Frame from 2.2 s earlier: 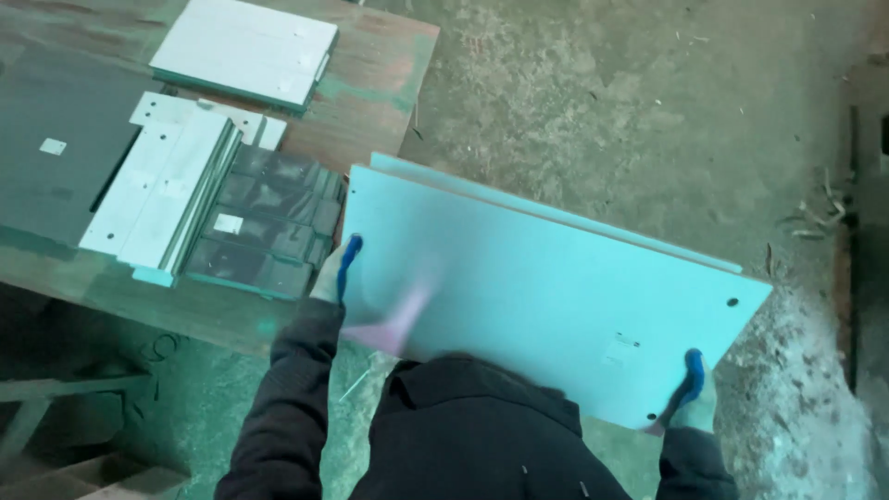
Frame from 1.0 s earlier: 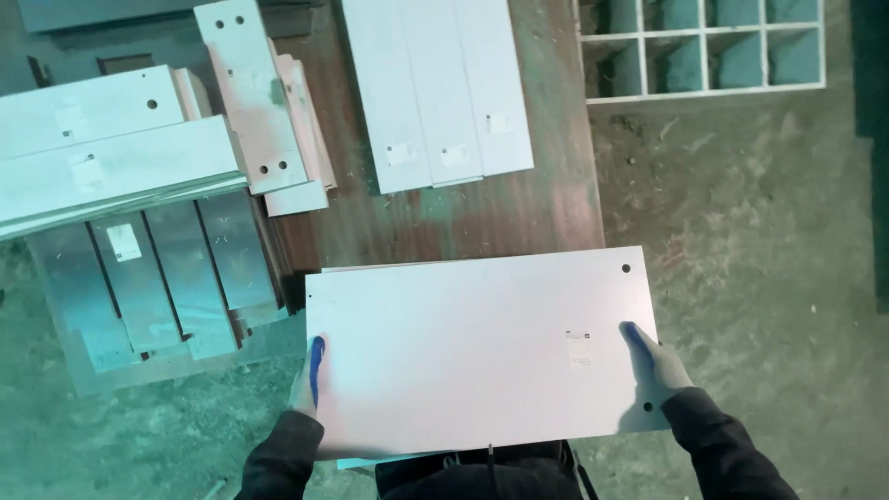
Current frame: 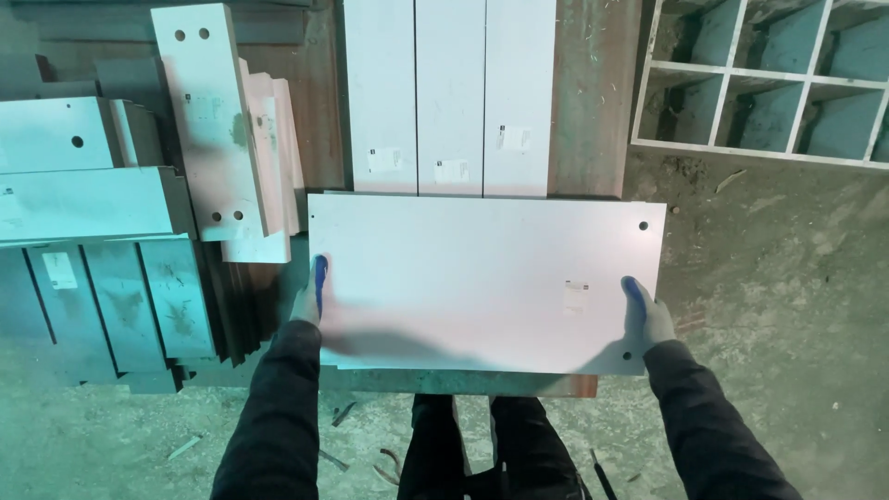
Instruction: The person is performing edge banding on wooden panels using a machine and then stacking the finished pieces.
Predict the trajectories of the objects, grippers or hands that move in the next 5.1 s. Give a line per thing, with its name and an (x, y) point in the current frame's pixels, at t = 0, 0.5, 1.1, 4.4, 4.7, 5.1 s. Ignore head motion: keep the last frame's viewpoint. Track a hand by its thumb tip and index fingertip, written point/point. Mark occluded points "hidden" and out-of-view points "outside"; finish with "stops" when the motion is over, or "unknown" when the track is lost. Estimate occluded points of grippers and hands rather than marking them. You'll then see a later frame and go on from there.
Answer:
wide white drilled panel: (485, 283) (480, 284) (475, 288) (540, 297) stops
stack of dark gray boards topped with white boards: (97, 229) (97, 229) (97, 229) (95, 120) (84, 67) (89, 70)
left hand: (307, 262)/(317, 268) (339, 274)/(322, 292) (344, 290)/(315, 293) outside/(38, 297) (6, 253)/(86, 213) (99, 292)/(169, 275)
right hand: (628, 273)/(640, 292) (628, 291)/(647, 282) (609, 301)/(639, 289) (185, 294)/(173, 284) (203, 208)/(196, 200) (298, 269)/(272, 256)

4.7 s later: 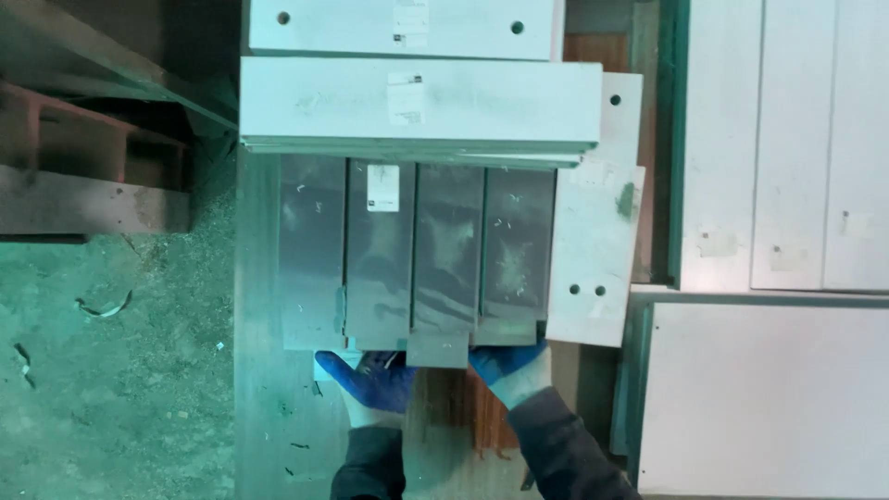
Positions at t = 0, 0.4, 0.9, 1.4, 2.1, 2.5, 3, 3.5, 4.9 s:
wide white drilled panel: (792, 403) (792, 403) (792, 403) (792, 403) (757, 353) (712, 337) (659, 412) outside outside
stack of dark gray boards topped with white boards: (417, 153) (415, 155) (406, 167) (433, 203) (433, 203) (433, 203) (433, 203) hidden hidden
stack of narrow white boards with paired holes: (600, 208) (600, 208) (600, 161) (592, 146) (592, 146) (592, 146) (592, 146) (592, 146) hidden
left hand: (325, 354)/(381, 304) (409, 400)/(447, 374) (491, 338)/(501, 324) (492, 370)/(494, 355) (624, 430)/(595, 398) (630, 418)/(584, 399) (605, 431)/(591, 459) outside outside
right hand: (523, 303)/(503, 292) (623, 375)/(565, 354) (611, 277)/(589, 271) (637, 313)/(605, 301) outside outside outside outside outside

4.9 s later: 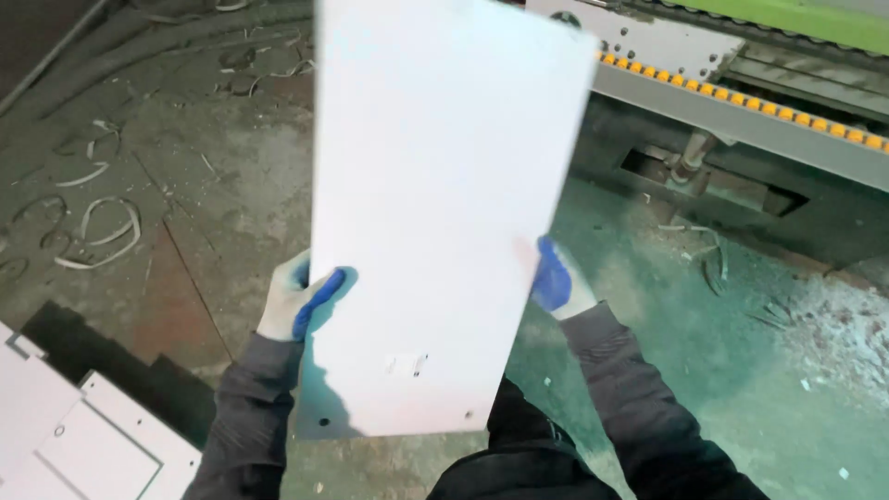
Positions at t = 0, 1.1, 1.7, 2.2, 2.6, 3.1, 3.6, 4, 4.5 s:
wide white drilled panel: (433, 222) outside outside outside outside outside (531, 18) (551, 20) (720, 180)
left hand: (351, 272)/(342, 264) outside outside outside (413, 10)/outside (412, 26)/(407, 9) (428, 52)/(432, 21) (465, 51)/(466, 30) (473, 55)/(486, 44)
right hand: (540, 231)/(525, 215) outside/(484, 16) (530, 31)/(501, 48) (513, 60)/(526, 67) outside/(543, 15) (534, 50)/(582, 47) (569, 73)/(619, 66) (594, 83)/(639, 83) (513, 111)/(531, 132)

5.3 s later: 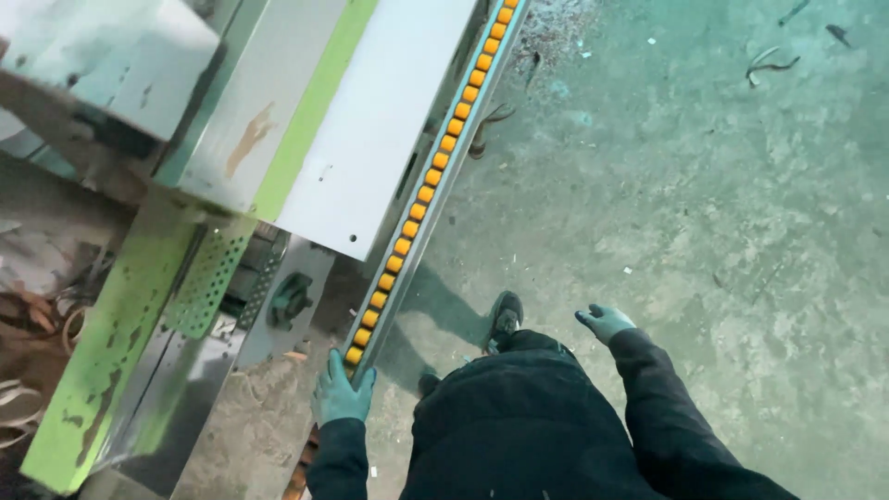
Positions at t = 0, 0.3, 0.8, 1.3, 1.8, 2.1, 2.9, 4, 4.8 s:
left hand: (374, 371)/(334, 348) (409, 294)/(363, 274) (472, 210)/(430, 171) (545, 63)/(526, 38) outside outside outside outside outside
right hand: (572, 312)/(589, 308) (600, 292)/(611, 285) (661, 168)/(657, 163) (708, 38)/(703, 39) outside outside outside outside outside

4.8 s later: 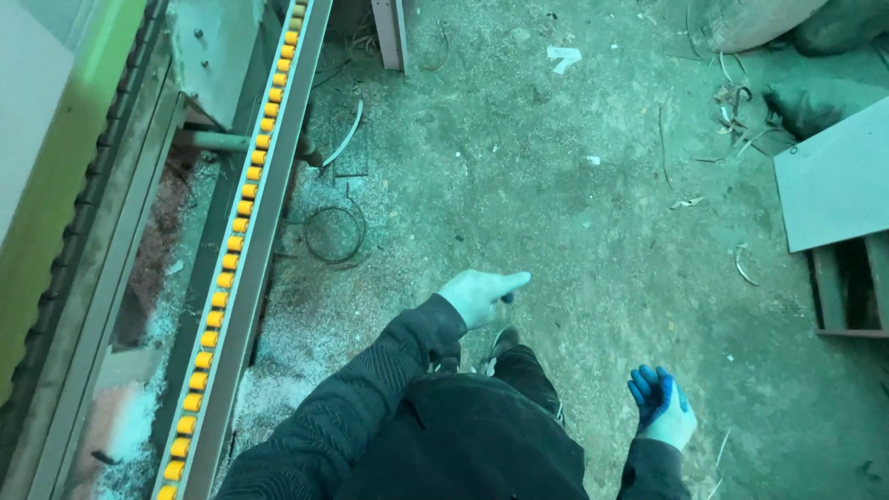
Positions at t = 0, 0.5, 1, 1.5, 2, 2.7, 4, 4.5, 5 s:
left hand: (490, 301)/(527, 279) (441, 215)/(456, 193) (420, 138)/(426, 124) (343, 51)/(332, 34) (352, 51)/(334, 57) (352, 6)/outside (329, 59)/(293, 51) (331, 64)/(296, 55) (332, 68)/(299, 59)
right hand: (667, 374)/(656, 370) (643, 138)/(634, 142) (524, 30)/(516, 38) outside outside outside outside (338, 6)/outside (338, 3)/outside

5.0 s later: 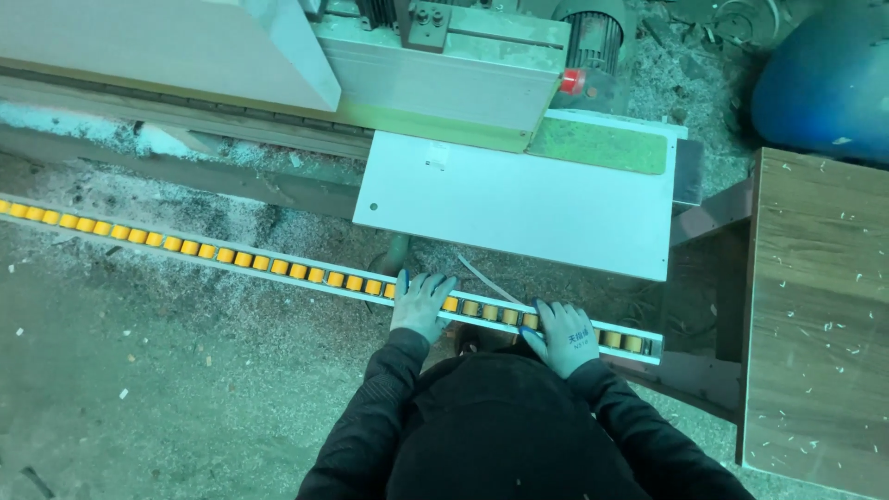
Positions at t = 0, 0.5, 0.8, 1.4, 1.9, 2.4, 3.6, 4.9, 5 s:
wide white drilled panel: (517, 199) (596, 200) (645, 208) (671, 252) (636, 300) (585, 325) outside outside outside
left hand: (445, 319)/(452, 281) (442, 321)/(450, 281) (443, 321)/(450, 281) (461, 317)/(452, 277) (502, 355)/(485, 346) (441, 480)/(436, 440) outside outside outside
right hand: (523, 334)/(536, 303) (590, 258)/(568, 264) (621, 242)/(600, 243) (654, 290)/(639, 291) (600, 355)/(601, 348) (564, 430)/(560, 420) outside outside outside

